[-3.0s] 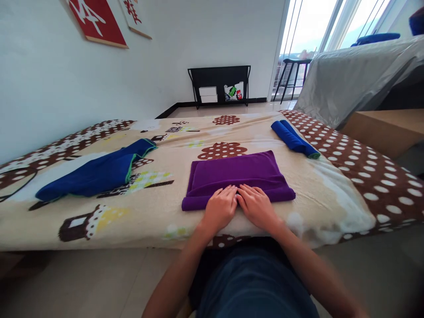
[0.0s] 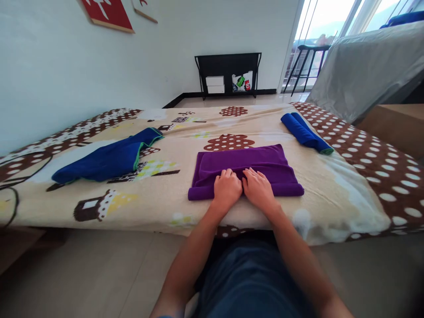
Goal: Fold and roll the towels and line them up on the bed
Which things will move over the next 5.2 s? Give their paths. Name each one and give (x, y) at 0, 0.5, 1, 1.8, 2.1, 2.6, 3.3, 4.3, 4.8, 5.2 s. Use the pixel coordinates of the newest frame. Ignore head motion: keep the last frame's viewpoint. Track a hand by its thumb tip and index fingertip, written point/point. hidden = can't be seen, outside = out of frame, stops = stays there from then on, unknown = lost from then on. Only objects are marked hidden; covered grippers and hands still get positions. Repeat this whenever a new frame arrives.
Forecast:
left hand: (235, 179)/(234, 180) (218, 182)/(218, 180) (203, 187)/(202, 181) (191, 191)/(195, 182) (193, 200)/(200, 192) (188, 197)/(192, 192) (209, 188)/(210, 181) (233, 183)/(235, 179) (205, 182)/(205, 185) (238, 181)/(241, 175)
right hand: (246, 178)/(244, 173) (262, 178)/(260, 174) (276, 178)/(277, 171) (293, 184)/(288, 176) (295, 194)/(286, 186) (301, 187)/(292, 181) (273, 181)/(272, 174) (248, 179)/(246, 178) (277, 173)/(274, 171) (253, 175)/(251, 171)

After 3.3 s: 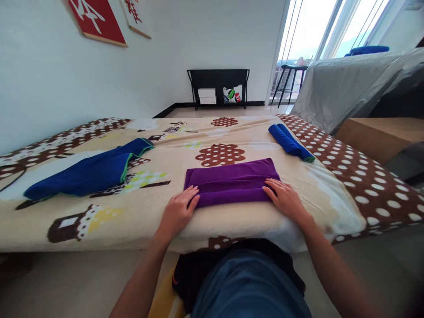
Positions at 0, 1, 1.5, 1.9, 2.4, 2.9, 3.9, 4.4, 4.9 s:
left hand: (201, 198)/(202, 191) (225, 192)/(227, 188) (197, 192)/(198, 195) (230, 191)/(233, 184) (189, 181)/(190, 184) (201, 171)/(199, 169) (200, 165)/(198, 165) (221, 172)/(224, 164) (205, 171)/(206, 164)
right hand: (263, 189)/(262, 183) (239, 188)/(238, 186) (266, 181)/(264, 179) (244, 184)/(242, 180) (275, 171)/(273, 171) (270, 160)/(270, 159) (270, 157)/(271, 156) (248, 164)/(247, 156) (260, 165)/(257, 159)

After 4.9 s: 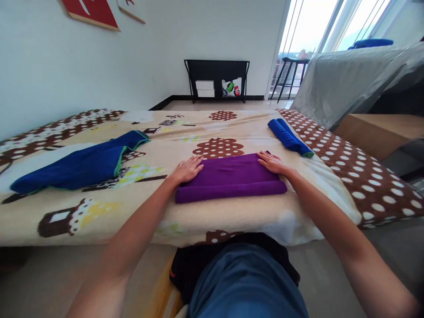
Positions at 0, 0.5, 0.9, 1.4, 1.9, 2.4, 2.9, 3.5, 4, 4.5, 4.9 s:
left hand: (203, 166)/(204, 158) (177, 172)/(181, 165) (187, 200)/(198, 189) (182, 198)/(189, 196) (225, 194)/(232, 181) (197, 199)/(204, 185) (196, 195)/(202, 191) (203, 186)/(202, 180) (218, 180)/(217, 175) (184, 199)/(189, 186) (185, 188)/(190, 179)
right hand: (259, 160)/(256, 154) (282, 166)/(278, 159) (278, 192)/(268, 185) (279, 189)/(271, 186) (243, 194)/(231, 180) (267, 191)/(258, 179) (266, 188)/(258, 183) (257, 175)/(254, 172) (247, 171)/(245, 169) (275, 183)/(268, 174) (272, 173)/(264, 168)

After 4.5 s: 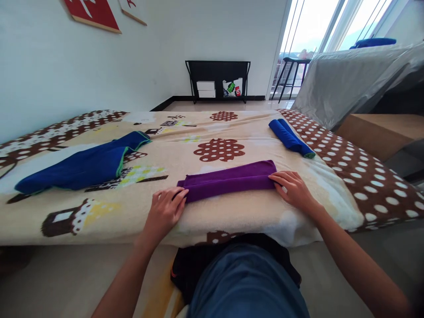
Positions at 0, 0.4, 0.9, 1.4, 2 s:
purple towel: (228, 181) (227, 177) (226, 172) stops
left hand: (185, 200)/(190, 187) (186, 189)/(191, 180) (220, 180)/(220, 165) (196, 180)/(196, 170) (218, 177)/(220, 166)
right hand: (275, 184)/(268, 175) (272, 174)/(265, 168) (240, 177)/(233, 162) (261, 170)/(258, 160) (244, 174)/(238, 164)

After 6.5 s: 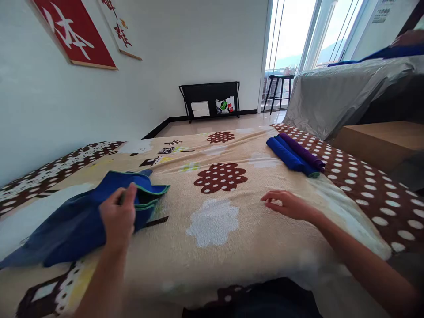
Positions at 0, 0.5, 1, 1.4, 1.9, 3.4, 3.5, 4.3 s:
blue towel with green trim: (106, 212) (189, 227) (191, 228) (193, 230) (196, 230) (230, 188) (234, 194) (230, 195)
left hand: (136, 189)/(128, 207) (251, 240)/(236, 240) (247, 235)/(237, 242) (249, 235)/(237, 240) (247, 230)/(242, 237) unknown
right hand: (267, 205)/(263, 203) (235, 228)/(240, 231) (244, 232)/(245, 235) (245, 234)/(246, 236) (250, 226)/(250, 226) (351, 142)/(353, 143) (329, 146)/(333, 146) (304, 176)/(309, 178)

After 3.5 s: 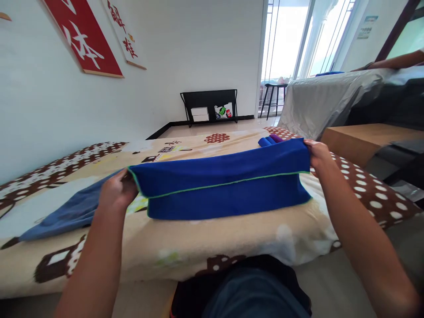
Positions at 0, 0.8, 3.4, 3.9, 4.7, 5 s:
blue towel with green trim: (224, 182) (223, 188) (220, 200) (221, 198) (225, 216) (228, 213)
right hand: (303, 140)/(304, 139) (285, 167)/(289, 169) (313, 211)/(309, 202) (296, 174)/(296, 175) (258, 160)/(258, 158) (260, 155)/(259, 154)

